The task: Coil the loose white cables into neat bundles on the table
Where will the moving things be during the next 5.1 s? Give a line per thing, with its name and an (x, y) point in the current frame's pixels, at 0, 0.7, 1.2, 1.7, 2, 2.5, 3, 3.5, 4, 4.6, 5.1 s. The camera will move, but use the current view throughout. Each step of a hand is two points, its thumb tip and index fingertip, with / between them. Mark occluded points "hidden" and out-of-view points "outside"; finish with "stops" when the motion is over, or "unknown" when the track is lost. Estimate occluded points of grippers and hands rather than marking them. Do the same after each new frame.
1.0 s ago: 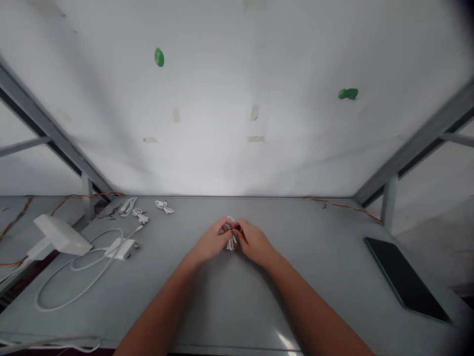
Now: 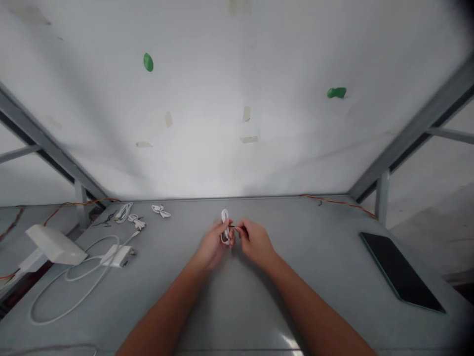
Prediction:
white coiled cable: (225, 226) (235, 228) (280, 216) (288, 220) stops
white coiled cable: (160, 211) (160, 211) (160, 211) (220, 211) (236, 222) (236, 227) (238, 228) (228, 220) stops
black twist tie: (235, 227) (251, 243) (280, 250) stops
black twist tie: hidden hidden hidden (219, 215) (236, 223) (239, 228) (243, 223) (230, 218) (228, 219) (231, 219) hidden
left hand: (232, 219)/(233, 226) (239, 232)/(242, 234) (165, 209)/(150, 214) (216, 216)/(215, 222) (236, 226)/(233, 231) (237, 225)/(232, 221) (243, 244)/(248, 219) (230, 217)/(227, 219) stops
right hand: (239, 229)/(237, 234) (261, 235)/(259, 230) (284, 215)/(284, 218) (245, 225)/(239, 220) (242, 224)/(236, 222) (243, 225)/(242, 231) (244, 223)/(243, 227) (245, 225)/(243, 229) (246, 220)/(245, 224) (246, 218)/(245, 223) (266, 209)/(266, 213)

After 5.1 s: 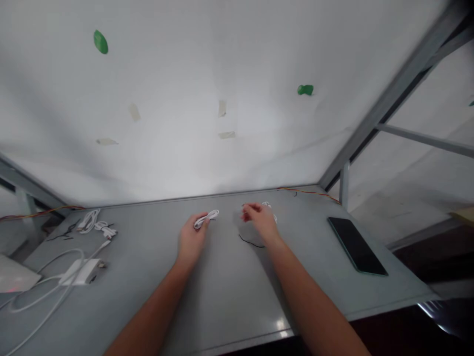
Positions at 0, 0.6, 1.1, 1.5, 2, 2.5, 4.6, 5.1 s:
white coiled cable: (207, 219) (205, 218) (213, 219) (195, 238) (212, 245) (187, 227) (264, 209) (267, 213)
white cable with zigzag kinks: (105, 229) (105, 229) (105, 229) (105, 229) (105, 229) (105, 229) (103, 228) (205, 215)
black twist tie: hidden hidden (212, 223) (224, 214) (212, 227) (223, 235) (271, 248) (271, 248)
left hand: (210, 218)/(208, 215) (208, 218)/(208, 215) (215, 218)/(215, 216) (204, 213)/(201, 230) (210, 214)/(215, 220) (180, 207)/(184, 214) (116, 230)/(105, 228) (208, 220)/(205, 215)
right hand: (246, 204)/(246, 207) (279, 198)/(279, 203) (219, 221)/(220, 228) (230, 216)/(230, 224) (216, 229)/(216, 236) (231, 238)/(234, 245) (261, 214)/(269, 206) (221, 222)/(220, 220)

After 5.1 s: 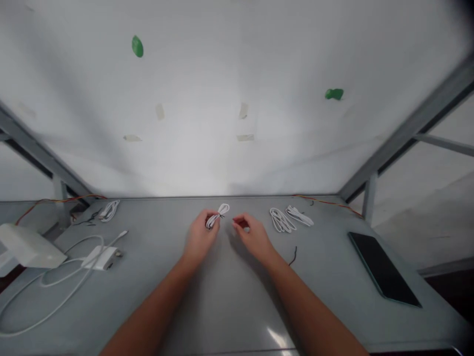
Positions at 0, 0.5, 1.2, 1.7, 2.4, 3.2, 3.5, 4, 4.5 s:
white cable with zigzag kinks: (218, 216) (225, 220) (225, 227) (228, 230) (205, 221) (222, 229) (230, 226) stops
black twist tie: (220, 216) (226, 221) (231, 224) (235, 224) (277, 250) stops
left hand: (221, 221)/(218, 216) (227, 226)/(228, 220) (235, 232)/(235, 220) (228, 221)/(231, 226) (208, 215)/(211, 217) (218, 218)/(227, 228) (232, 236)/(233, 232) (229, 226)/(228, 227) (223, 219)/(223, 223)
right hand: (233, 224)/(232, 223) (228, 223)/(228, 229) (233, 225)/(231, 228) (235, 227)/(233, 231) (293, 252)/(289, 257) (226, 232)/(222, 231) (228, 225)/(231, 234) (221, 235)/(223, 232) (230, 223)/(231, 226)

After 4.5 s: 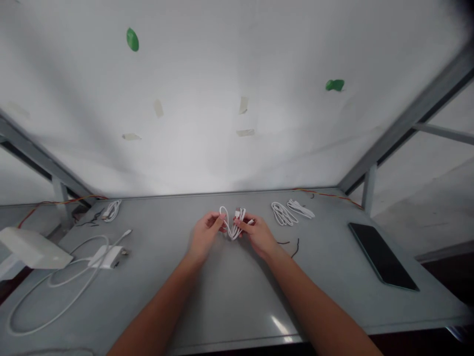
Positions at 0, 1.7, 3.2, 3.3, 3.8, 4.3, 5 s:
white cable with zigzag kinks: (234, 223) (207, 219) (215, 211) (220, 215) (233, 227) (233, 220) (235, 223)
left hand: (226, 214)/(226, 219) (113, 212)/(111, 212) (151, 209)/(149, 205) (180, 210)/(181, 211) (233, 219)/(237, 219) (228, 213)/(230, 215) unknown

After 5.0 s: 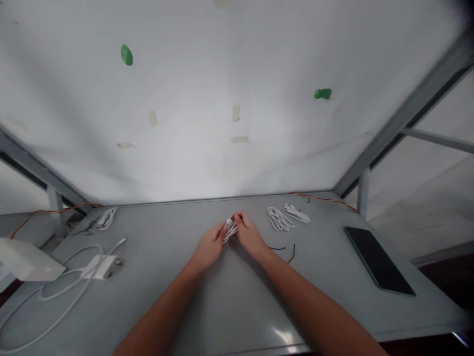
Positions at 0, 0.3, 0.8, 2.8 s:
white cable with zigzag kinks: (230, 229) (224, 223) (225, 220) (225, 227)
black twist tie: (278, 248) (278, 248) (254, 242) (222, 232)
right hand: (233, 213)/(233, 220) (263, 230)/(262, 228) (265, 240)/(261, 240) (229, 235)/(221, 238)

